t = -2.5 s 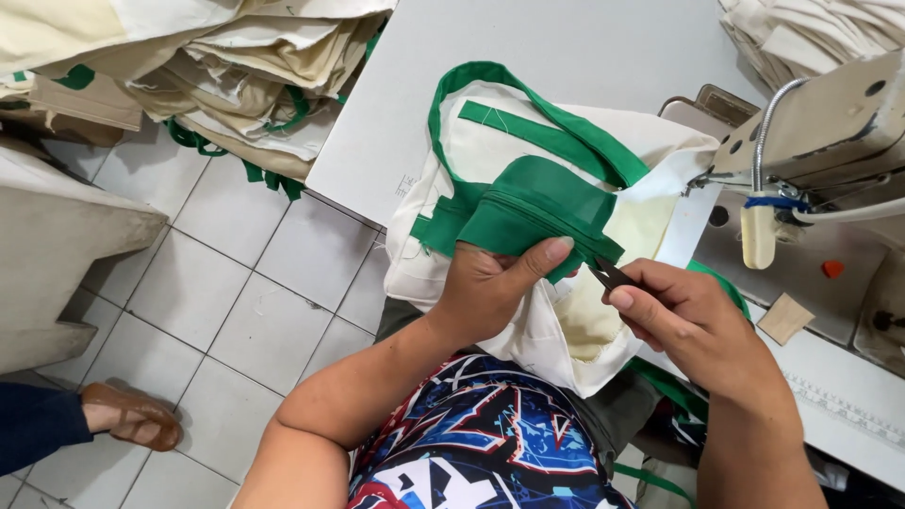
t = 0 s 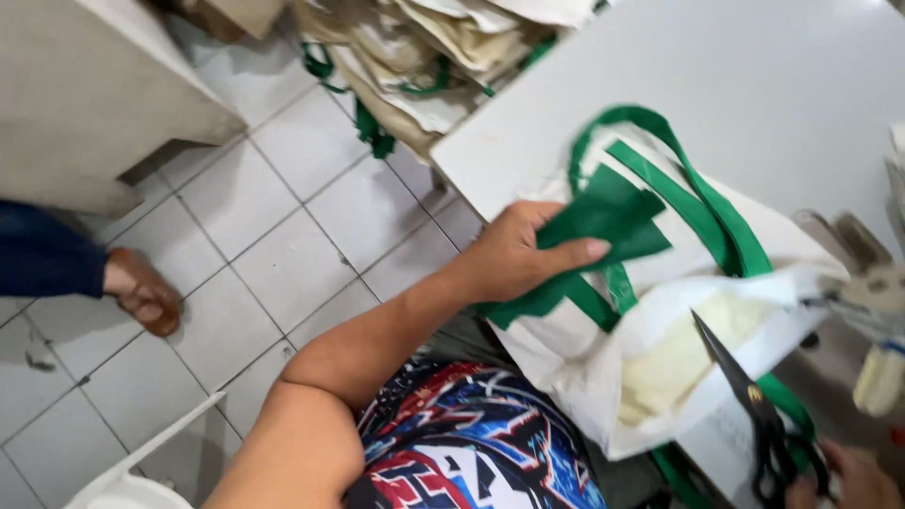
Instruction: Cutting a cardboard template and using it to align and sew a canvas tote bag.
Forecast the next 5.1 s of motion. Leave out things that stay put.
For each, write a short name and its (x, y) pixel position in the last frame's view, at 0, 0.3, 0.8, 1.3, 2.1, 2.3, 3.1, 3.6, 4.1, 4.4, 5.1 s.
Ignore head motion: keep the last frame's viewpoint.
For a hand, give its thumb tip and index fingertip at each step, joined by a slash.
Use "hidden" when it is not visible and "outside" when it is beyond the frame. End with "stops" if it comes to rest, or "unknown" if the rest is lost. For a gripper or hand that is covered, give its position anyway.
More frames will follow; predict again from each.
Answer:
black tailor's scissors: hidden (754, 405) (755, 414) (720, 422) (701, 428) (694, 431) (680, 435) (679, 428) (676, 426) (674, 419) (843, 488)
green fabric zipper panel: (594, 233) (621, 256) (630, 296) (638, 322) (626, 343) (630, 353) (613, 376) (613, 375) (609, 380) (606, 385) (623, 351)
left hand: (606, 247)/(597, 251) (624, 270)/(617, 276) (632, 305)/(634, 310) (639, 335)/(593, 329) (648, 338)/(596, 339) (651, 349)/(598, 349) (639, 374)/(573, 352) (640, 370)/(580, 357) (636, 377)/(588, 369) (637, 379)/(618, 372) (663, 347)/(650, 357)

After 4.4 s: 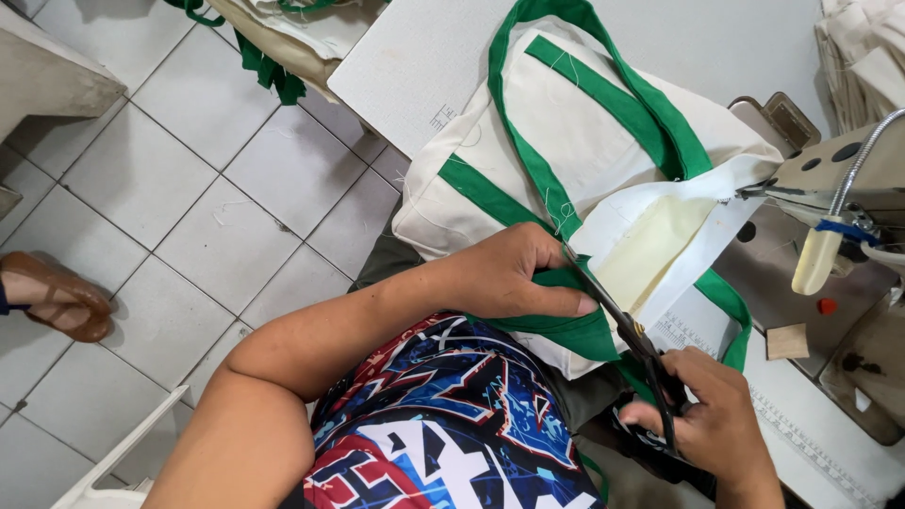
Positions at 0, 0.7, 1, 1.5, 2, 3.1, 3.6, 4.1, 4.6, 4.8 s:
black tailor's scissors: (633, 336) (788, 365) (816, 332) (816, 332) (816, 332) (669, 400) (670, 425) (699, 501) (840, 376) (840, 376)
green fabric zipper panel: (563, 318) (577, 279) (597, 282) (606, 280) (658, 288) (632, 332) (643, 371) (693, 442) (691, 350) (675, 303)
left hand: (593, 306)/(574, 302) (616, 268)/(604, 280) (633, 268)/(629, 279) (624, 215)/(628, 215) (665, 283)/(610, 284) (663, 324)/(622, 324) (682, 365)/(667, 373) (732, 447)/(701, 444) (721, 327)/(719, 311) (715, 241)/(701, 233)
right hand: (624, 416)/(657, 393) (744, 395)/(764, 418) (755, 385)/(806, 366) (628, 282)/(645, 277) (730, 344)/(750, 319) (660, 477)/(657, 453) (639, 505)/(647, 484) outside (780, 425)/(812, 407) (711, 354)/(751, 302)

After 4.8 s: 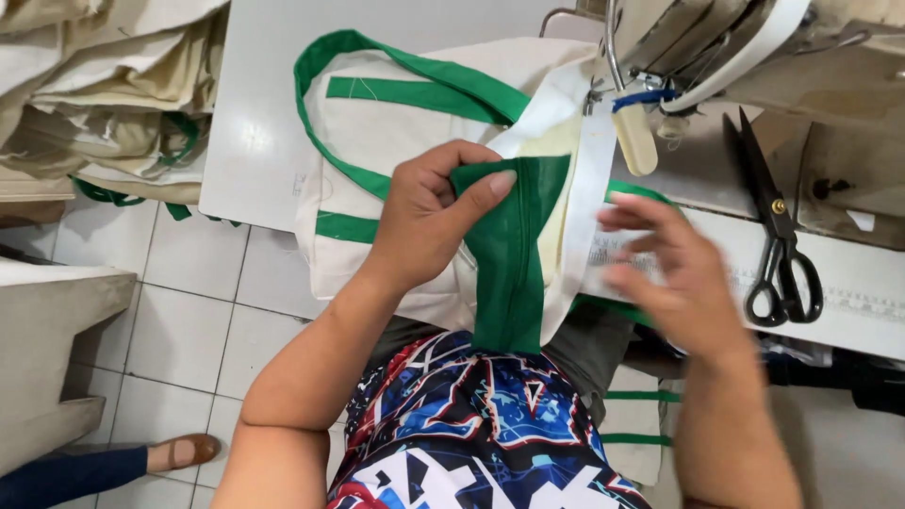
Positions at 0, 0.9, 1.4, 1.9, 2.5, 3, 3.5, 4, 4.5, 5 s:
green fabric zipper panel: (509, 252) (479, 243) (481, 248) (476, 249) (479, 207) (360, 170) (413, 179) (396, 211) (531, 257) (513, 234)
green zipper half strip: hidden hidden hidden hidden (571, 287) (692, 296) (850, 309) stops
left hand: (505, 181)/(499, 178) (483, 131)/(484, 153) (492, 148)/(498, 172) (488, 134)/(493, 152) (460, 111)/(465, 125) (288, 59)/(300, 81) (371, 91)/(379, 96) (292, 154)/(297, 157) (562, 272)/(496, 271) (505, 216)/(519, 232)
right hand: (614, 269)/(627, 201) (498, 156)/(509, 149) (501, 164)/(509, 172) (526, 192)/(536, 196) (666, 337)/(658, 317) unknown

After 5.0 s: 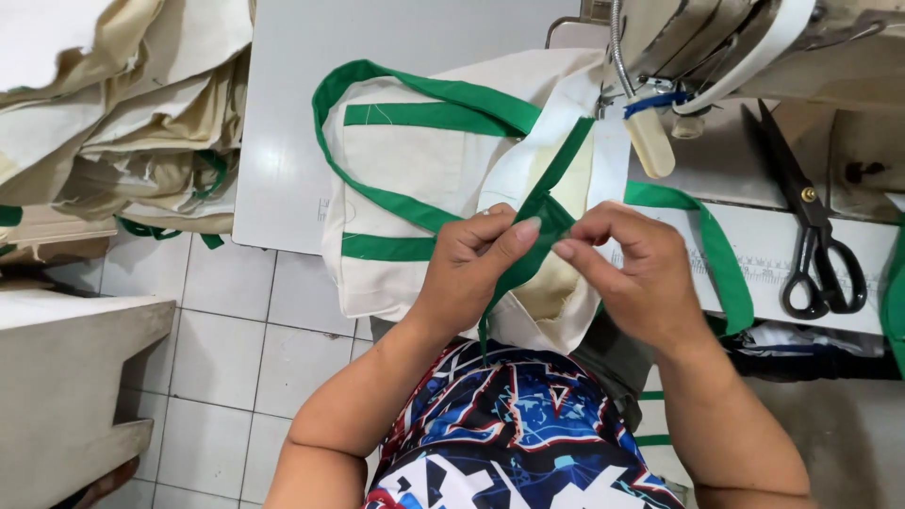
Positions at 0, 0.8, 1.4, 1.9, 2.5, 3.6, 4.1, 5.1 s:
black tailor's scissors: (807, 206) (807, 206) (804, 209) (805, 257) (568, 325) (545, 272) (598, 292) (595, 356)
green fabric zipper panel: (532, 243) (526, 222) (505, 234) (513, 240) (493, 234) (507, 234) (439, 205) (403, 204)
left hand: (523, 227)/(538, 241) (534, 196)/(524, 222) (508, 167)/(503, 194) (510, 163)/(517, 171) (476, 140)/(483, 164) (487, 176)/(496, 192) (393, 110)/(401, 138) (447, 265)/(447, 258)
right hand: (554, 249)/(566, 245) (571, 282)/(580, 207) (806, 286)/(823, 269) (789, 321)/(819, 325) (580, 394)/(575, 375) (554, 379)/(537, 346) (613, 379)/(609, 366) (636, 431)/(630, 420)

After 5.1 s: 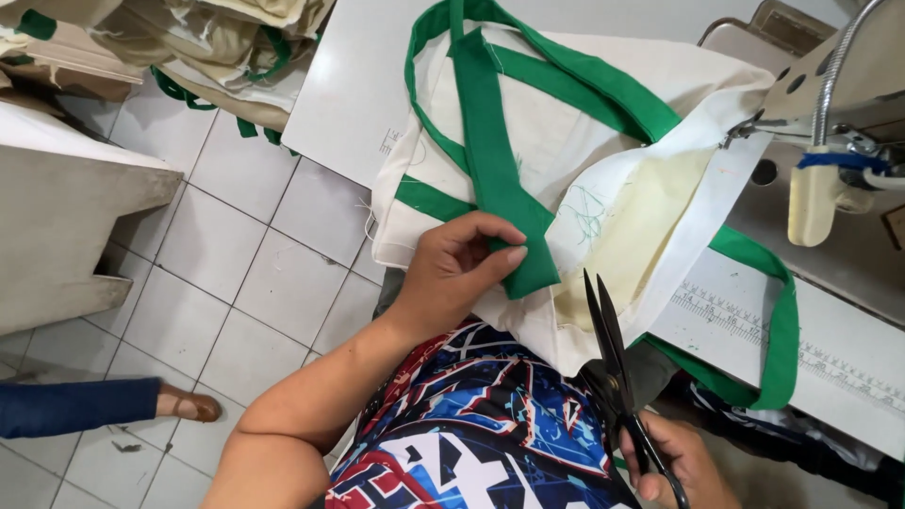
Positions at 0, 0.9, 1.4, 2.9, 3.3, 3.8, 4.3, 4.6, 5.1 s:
black tailor's scissors: (619, 389) (601, 365) (604, 353) (610, 342) (645, 401) (685, 457) outside outside outside
green fabric zipper panel: (495, 170) (515, 161) (522, 167) (558, 195) (642, 250) (706, 350) (709, 341) (690, 324) (711, 340)
left hand: (519, 253)/(520, 245) (559, 266)/(552, 219) (566, 272)/(558, 224) (583, 321)/(567, 239) (629, 385)/(643, 307) (661, 454)/(708, 389) (669, 464)/(703, 377) (665, 444)/(699, 371) (652, 494)/(703, 440)
right hand: (646, 482)/(630, 460) (603, 455)/(601, 427) (592, 438)/(612, 429) (577, 419)/(606, 411) (598, 465)/(618, 460) outside/(632, 499) (849, 378)/(898, 371) (689, 347)/(698, 329) (740, 289)/(741, 291)

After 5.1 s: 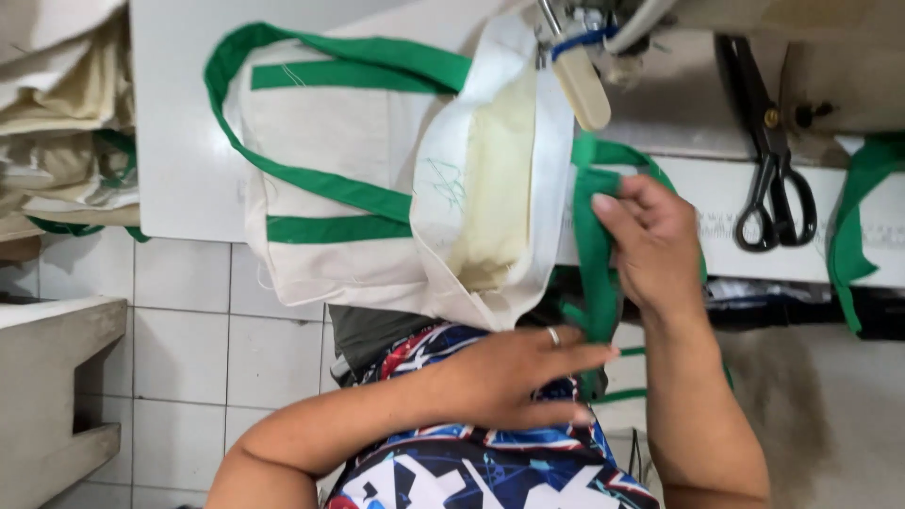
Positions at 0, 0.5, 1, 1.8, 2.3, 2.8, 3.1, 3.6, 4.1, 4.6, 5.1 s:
green fabric zipper panel: (595, 254) (536, 245) (516, 206) (508, 215) (526, 211) (519, 214) (519, 210) (517, 215) (516, 207) stops
left hand: (585, 421)/(615, 351) (534, 218)/(501, 224) (521, 104)/(491, 117) (517, 107)/(492, 110) (517, 100)/(506, 99) (528, 92)/(509, 93) (525, 96)/(503, 104) (509, 91)/(503, 110) (522, 139)/(514, 109) (528, 142)/(521, 107) (525, 132)/(526, 108)
right hand: (597, 198)/(600, 200) (533, 220)/(533, 225) (512, 200)/(518, 181) (524, 174)/(556, 151) (560, 169)/(554, 138) (545, 184)/(530, 149) (545, 183)/(532, 148) (541, 188)/(532, 148) (549, 184)/(531, 151) (551, 180)/(552, 150) (542, 187)/(531, 154)

